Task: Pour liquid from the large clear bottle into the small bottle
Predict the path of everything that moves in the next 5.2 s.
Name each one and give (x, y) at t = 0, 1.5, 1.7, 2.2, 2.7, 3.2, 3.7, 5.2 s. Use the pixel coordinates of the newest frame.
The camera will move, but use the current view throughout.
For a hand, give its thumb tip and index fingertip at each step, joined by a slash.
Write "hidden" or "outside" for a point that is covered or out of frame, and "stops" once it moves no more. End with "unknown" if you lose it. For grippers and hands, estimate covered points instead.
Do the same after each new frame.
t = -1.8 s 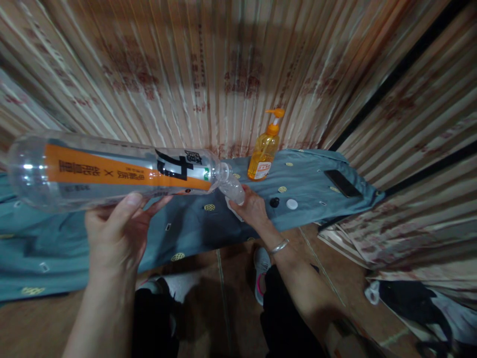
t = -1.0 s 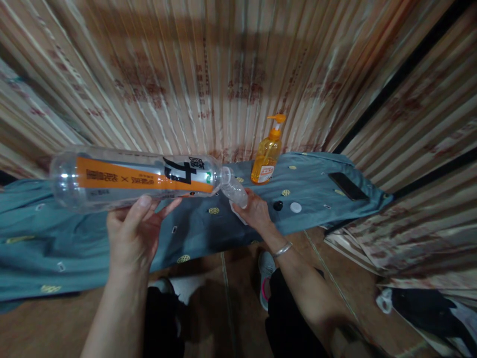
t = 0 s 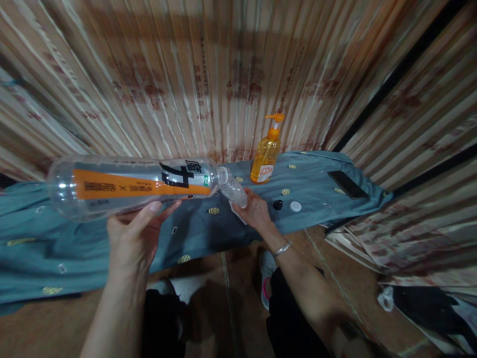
large clear bottle with orange label: (137, 184) (133, 178) (132, 179) (131, 178) stops
left hand: (167, 199)/(150, 199) (170, 194)/(146, 180) (171, 193)/(147, 176) (170, 194)/(147, 173) (169, 195)/(147, 184) (170, 197)/(146, 190) (169, 198)/(143, 181) (172, 195)/(137, 183)

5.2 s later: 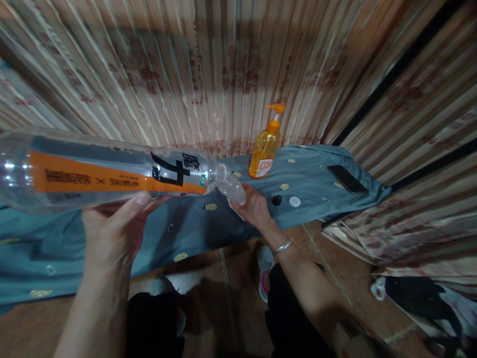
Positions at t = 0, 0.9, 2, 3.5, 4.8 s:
left hand: (162, 192)/(122, 180) (159, 191)/(128, 182) (157, 195)/(123, 172) (154, 192)/(128, 165) (157, 191)/(129, 173)

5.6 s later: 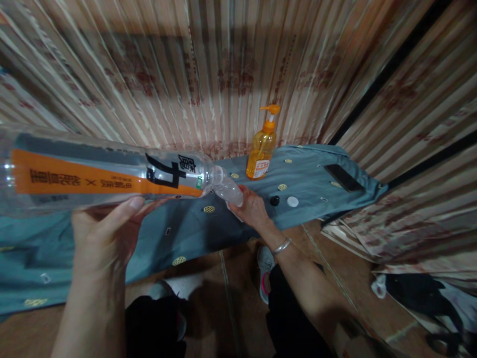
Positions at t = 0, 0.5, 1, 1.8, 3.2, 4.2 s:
left hand: (151, 198)/(123, 174) (157, 200)/(132, 193) (156, 200)/(130, 190) stops

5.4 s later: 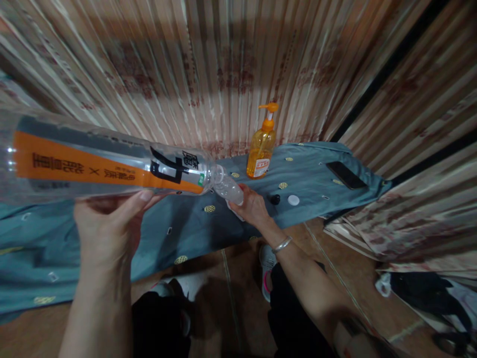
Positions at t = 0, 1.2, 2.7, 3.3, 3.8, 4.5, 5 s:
left hand: (165, 192)/(133, 180) (166, 191)/(128, 176) (165, 189)/(136, 183) (166, 188)/(129, 179) (164, 189)/(134, 187) (167, 191)/(124, 169) (165, 191)/(126, 172)

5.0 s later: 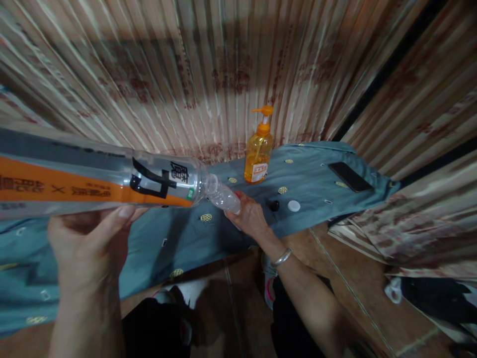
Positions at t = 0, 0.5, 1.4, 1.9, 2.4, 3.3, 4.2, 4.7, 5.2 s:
large clear bottle with orange label: (82, 176) (84, 176) (87, 175) (87, 173) (87, 173) (87, 171) (88, 168) stops
left hand: (153, 204)/(109, 184) (148, 206)/(112, 187) (146, 205)/(111, 183) (145, 205)/(108, 181) (144, 207)/(110, 179) (148, 203)/(111, 180) (148, 203)/(110, 187) (146, 200)/(114, 218) (142, 199)/(115, 196)

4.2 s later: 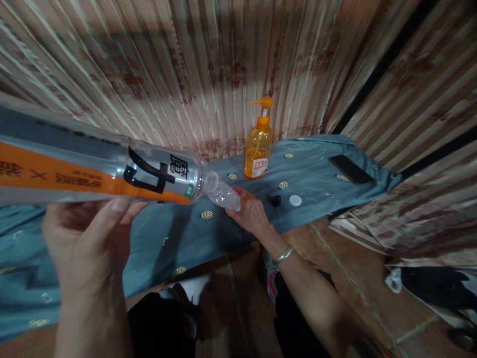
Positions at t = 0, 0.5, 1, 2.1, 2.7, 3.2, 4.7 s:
large clear bottle with orange label: (78, 161) (80, 160) (80, 160) (71, 170) (71, 163) (67, 158) (60, 148)
left hand: (144, 198)/(103, 182) (143, 195)/(110, 214) (138, 193)/(109, 192) (138, 191)/(115, 189) (141, 193)/(116, 196) (136, 192)/(103, 192) (143, 189)/(99, 168)

